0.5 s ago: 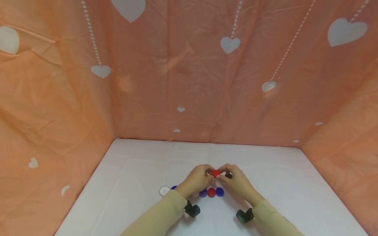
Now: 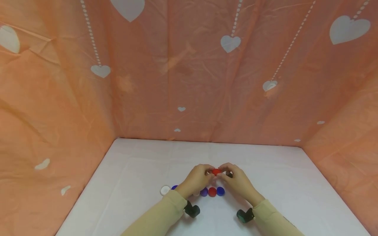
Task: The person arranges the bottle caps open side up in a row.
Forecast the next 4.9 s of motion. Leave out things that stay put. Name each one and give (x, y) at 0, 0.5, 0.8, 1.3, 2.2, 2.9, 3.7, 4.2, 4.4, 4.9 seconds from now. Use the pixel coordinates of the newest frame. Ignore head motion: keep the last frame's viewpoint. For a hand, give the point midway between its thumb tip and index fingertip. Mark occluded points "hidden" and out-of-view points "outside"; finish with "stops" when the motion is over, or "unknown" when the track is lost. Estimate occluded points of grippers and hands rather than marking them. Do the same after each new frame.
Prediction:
red bottle cap: (217, 171) (216, 171) (218, 172) (218, 172) (219, 172) (229, 184) (229, 191) stops
left hand: (213, 173) (214, 172) (214, 173) (214, 172) (215, 173) (226, 187) (224, 194) (224, 194) (225, 188) (224, 177)
right hand: (216, 173) (216, 172) (218, 172) (219, 171) (217, 174) (227, 186) (228, 193) (228, 194) (229, 191) (230, 177)

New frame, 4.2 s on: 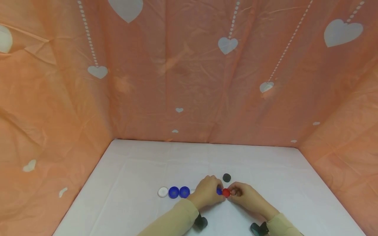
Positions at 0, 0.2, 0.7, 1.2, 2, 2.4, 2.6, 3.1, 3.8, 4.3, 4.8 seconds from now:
black bottle cap: (227, 178) (227, 178) (227, 178) (226, 177) (224, 169) (221, 170) stops
left hand: (222, 195) (222, 189) (221, 178) (221, 181) (221, 173) (217, 172) (217, 171) (217, 170) (217, 171) (217, 169) (219, 172)
right hand: (225, 195) (227, 192) (227, 178) (226, 180) (223, 172) stops

